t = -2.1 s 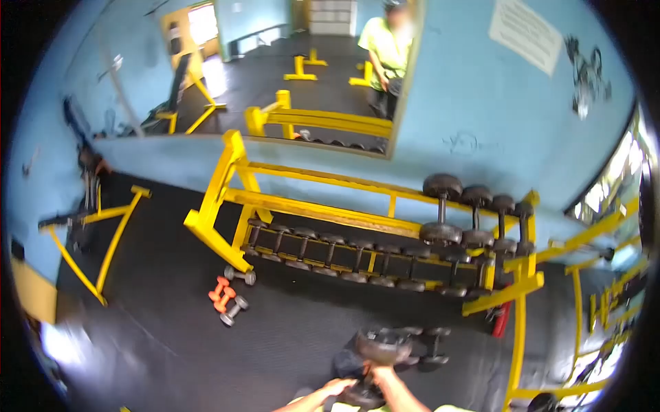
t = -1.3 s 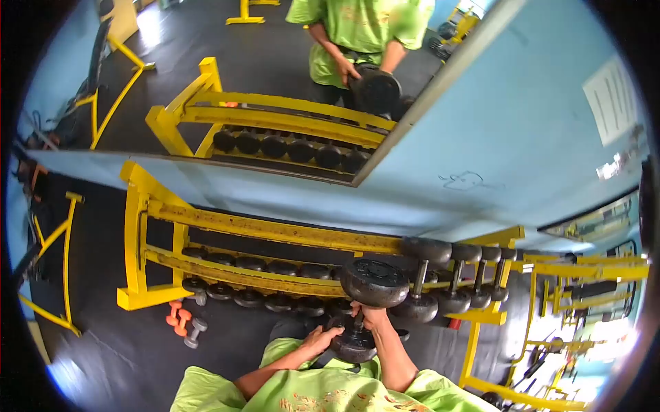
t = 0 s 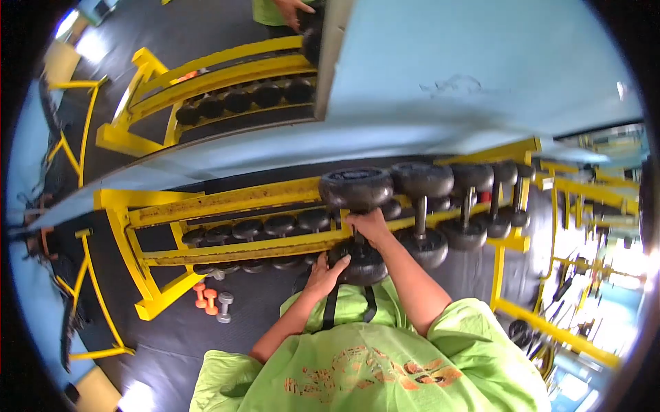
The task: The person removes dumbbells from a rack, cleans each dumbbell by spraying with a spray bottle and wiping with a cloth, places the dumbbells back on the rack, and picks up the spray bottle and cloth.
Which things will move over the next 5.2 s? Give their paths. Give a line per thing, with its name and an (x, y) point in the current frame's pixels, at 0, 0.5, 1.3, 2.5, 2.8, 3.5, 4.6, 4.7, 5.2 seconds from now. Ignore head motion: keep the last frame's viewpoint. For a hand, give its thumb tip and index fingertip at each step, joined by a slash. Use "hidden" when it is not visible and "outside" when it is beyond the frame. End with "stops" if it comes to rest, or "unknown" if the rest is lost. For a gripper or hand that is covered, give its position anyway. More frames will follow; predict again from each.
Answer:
blue spray bottle: hidden (392, 333) (392, 333) (394, 331) (388, 329) (392, 321) (389, 345) (392, 348) (391, 352)
dark gray cloth with blue trim: hidden hidden (409, 384) (379, 344) (399, 342) (413, 326) (399, 347) (401, 350) (404, 349)
left hand: (348, 260)/(326, 252) (356, 282)/(341, 254) (377, 364)/(388, 349) (391, 332)/(396, 330) (384, 330)/(388, 331) (394, 333)/(394, 323) (400, 350)/(394, 351) (404, 351)/(397, 353) (403, 351)/(399, 355)
right hand: (346, 219)/(349, 213) (392, 289)/(400, 281) (375, 384)/(376, 383) (371, 345)/(369, 345) (381, 343)/(387, 340) (386, 328)/(392, 324) (408, 326)/(408, 315) (405, 324)/(405, 313) (390, 298)/(387, 292)

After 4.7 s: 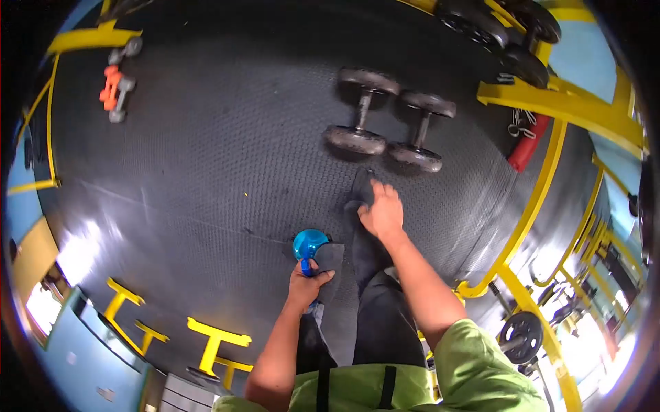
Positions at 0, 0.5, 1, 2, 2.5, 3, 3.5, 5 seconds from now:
worn black dumbbell: (362, 111) (358, 109) (304, 189) (277, 222) stops
blue spray bottle: (309, 249) (325, 263) (332, 266) (302, 276) (302, 278) (288, 271) (280, 278) (278, 283)
dark gray cloth with blue trim: (329, 266) (341, 270) (351, 271) (326, 279) (328, 263) (296, 256) (297, 271) (270, 253)
left hand: (333, 271)/(316, 268) (336, 274)/(325, 277) (342, 282)/(331, 283) (308, 297)/(305, 287) (315, 303)/(303, 285) (305, 286)/(289, 268) (288, 261)/(266, 261) (282, 273)/(272, 266)
right hand: (364, 207)/(374, 180) (354, 145)/(353, 129) (313, 200)/(314, 181) (314, 252)/(311, 243) (323, 270)/(316, 255) (308, 264)/(283, 251) (302, 272)/(290, 256) (281, 253)/(267, 243)

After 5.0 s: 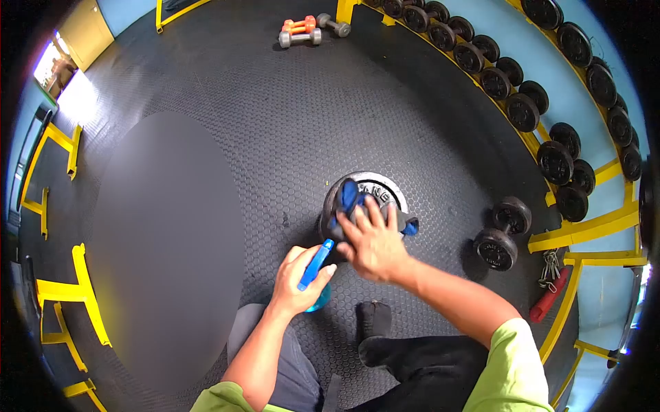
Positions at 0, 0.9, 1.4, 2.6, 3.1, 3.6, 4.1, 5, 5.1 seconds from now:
worn black dumbbell: (363, 214) (363, 214) (363, 214) (366, 214) (366, 214) (359, 219) (354, 224) (362, 215) (362, 217)
blue spray bottle: (316, 278) (293, 251) (283, 236) stops
dark gray cloth with blue trim: (366, 211) (356, 209) (355, 176) (437, 207) (396, 198) (345, 178) (343, 167) (422, 273) (419, 268)
left hand: (334, 269)/(323, 249) (288, 246)/(287, 238) (275, 238)/(271, 226) (341, 234)/(327, 208) (354, 233)/(325, 200) (342, 235)/(320, 204) (293, 215)/(295, 210) (387, 183)/(367, 182) (390, 191)/(367, 186)
right hand: (348, 246)/(348, 214) (355, 235)/(343, 224) (343, 191)/(330, 171) (436, 223)/(440, 215) (390, 174)/(386, 189) (346, 175)/(349, 178) (314, 215)/(324, 206) (446, 253)/(433, 257) (443, 246)/(428, 251)

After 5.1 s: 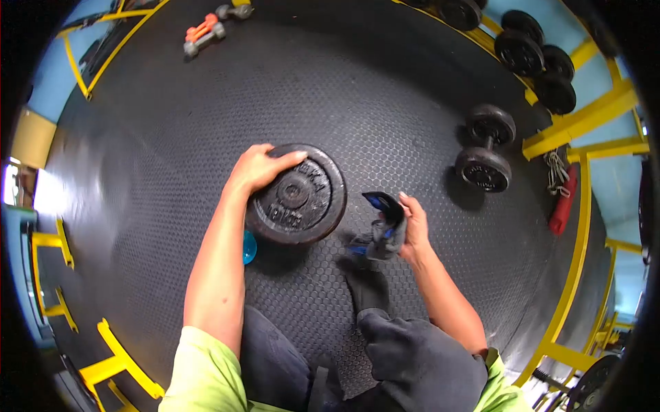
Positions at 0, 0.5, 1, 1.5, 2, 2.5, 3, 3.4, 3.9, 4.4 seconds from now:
worn black dumbbell: (296, 195) (303, 249) (319, 266) (310, 241) (310, 241) (310, 237) stops
dark gray cloth with blue trim: (382, 229) (352, 253) (327, 273) (321, 263) (294, 262) (273, 257) (341, 268) (278, 249) (324, 270) (321, 277)
left hand: (302, 158)/(284, 161) (305, 303)/(287, 268) (300, 317)/(309, 301) (262, 292)/(242, 260) (262, 259)/(254, 255) (258, 260)/(251, 254) (263, 259)/(250, 251) (274, 260)/(260, 248) stops
right hand: (402, 194)/(386, 205) (306, 247)/(301, 258) (310, 251)/(312, 247) (324, 270)/(316, 242) (303, 270)/(305, 266) (281, 265)/(287, 263) (336, 267)/(337, 265) (295, 263)/(280, 258) (323, 272)/(309, 271) (333, 285)/(322, 284)

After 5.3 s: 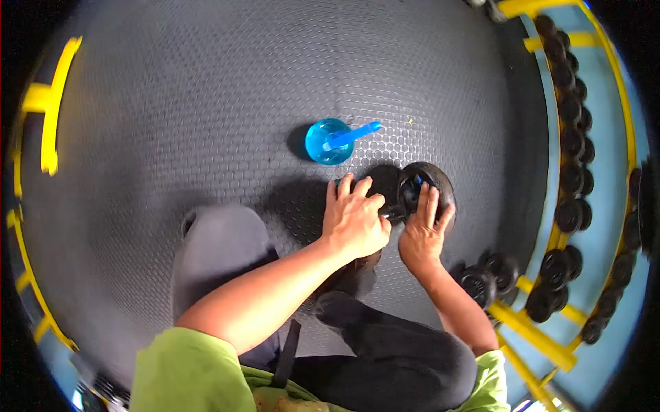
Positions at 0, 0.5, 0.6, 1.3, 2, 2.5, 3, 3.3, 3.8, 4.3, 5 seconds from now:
dark gray cloth with blue trim: (416, 192) (419, 235) (411, 237) (447, 189) (434, 173) (427, 164) (455, 211) (439, 237) (384, 236) (386, 199) (485, 254)
left hand: (380, 216)/(377, 198) (377, 214)/(372, 200) (377, 212)/(373, 197) (379, 217)/(371, 195) (379, 215)/(366, 170) (380, 217)/(368, 172) (377, 209)/(371, 174) (379, 214)/(381, 182) (376, 206)/(379, 179) (388, 206)/(381, 176) (388, 211)/(383, 179)
right hand: (410, 225)/(421, 207) (406, 250)/(412, 244) (403, 245)/(407, 241) (454, 223)/(451, 195) (391, 168)/(398, 160) (420, 181)/(441, 170) (444, 215)/(463, 205) (435, 243)/(449, 233) (400, 237)/(389, 245) (401, 202)/(402, 206) (494, 276)/(492, 258)

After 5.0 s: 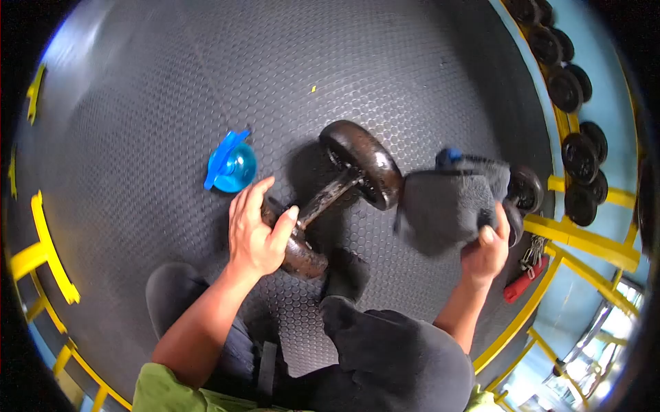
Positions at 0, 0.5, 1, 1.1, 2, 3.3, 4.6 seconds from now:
worn black dumbbell: (328, 198) (335, 198) (334, 207) (343, 229) (379, 218) (360, 233) (399, 228)
dark gray cloth with blue trim: (451, 203) (385, 163) (394, 181) (401, 201) (458, 209) (368, 198) (406, 208)
left hand: (291, 212)/(270, 182) (300, 219)/(281, 188) (371, 138)/(358, 144) (376, 171)/(364, 167) (347, 170)/(343, 161) (338, 202)/(313, 166) (397, 235)/(397, 194)
right hand: (474, 229)/(467, 201) (396, 171)/(384, 177) (389, 189)/(385, 182) (391, 216)/(389, 200) (431, 239)/(453, 203) (384, 232)/(398, 206) (406, 249)/(407, 226)

